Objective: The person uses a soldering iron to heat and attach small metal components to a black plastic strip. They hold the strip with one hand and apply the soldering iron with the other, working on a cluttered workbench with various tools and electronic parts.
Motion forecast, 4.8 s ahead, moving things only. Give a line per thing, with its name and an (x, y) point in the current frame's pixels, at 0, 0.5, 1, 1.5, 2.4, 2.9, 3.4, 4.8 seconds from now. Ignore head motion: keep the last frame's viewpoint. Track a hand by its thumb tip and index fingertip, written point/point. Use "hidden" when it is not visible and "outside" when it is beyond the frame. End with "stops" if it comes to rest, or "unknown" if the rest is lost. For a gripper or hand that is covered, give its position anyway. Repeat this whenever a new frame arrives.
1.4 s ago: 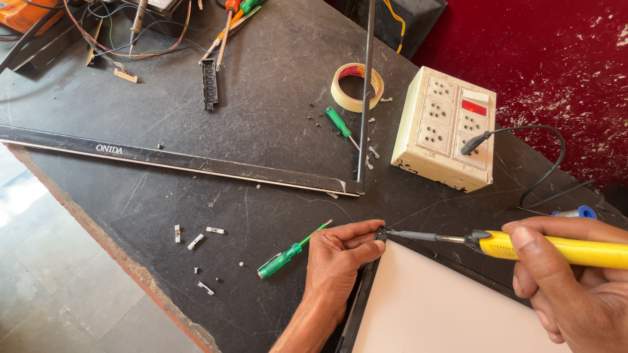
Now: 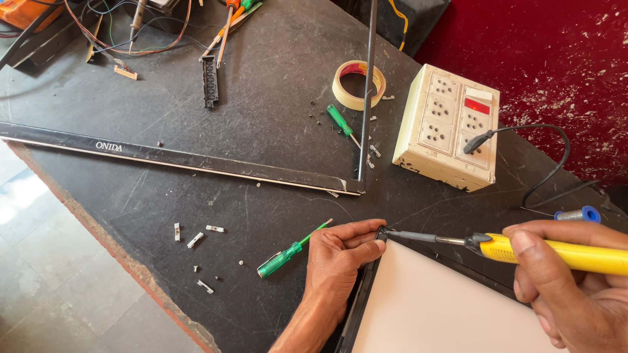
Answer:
yellow soldering iron: (505, 247) (506, 248) (543, 223) (433, 171) (454, 169) (452, 210) (447, 209) (433, 221)
left hand: (380, 248)/(383, 222) (381, 249)/(383, 222) (382, 250)/(378, 216) (381, 246)/(359, 204) (381, 248)/(371, 208) (382, 248)/(378, 215) (382, 244)/(382, 219) (369, 300)/(371, 266)
right hand: (529, 241)/(518, 236) (528, 241)/(518, 236) (571, 233)/(552, 220) (399, 235)/(424, 206) (408, 232)/(440, 201) (412, 259)/(446, 242) (410, 255)/(441, 239) (387, 275)/(425, 259)

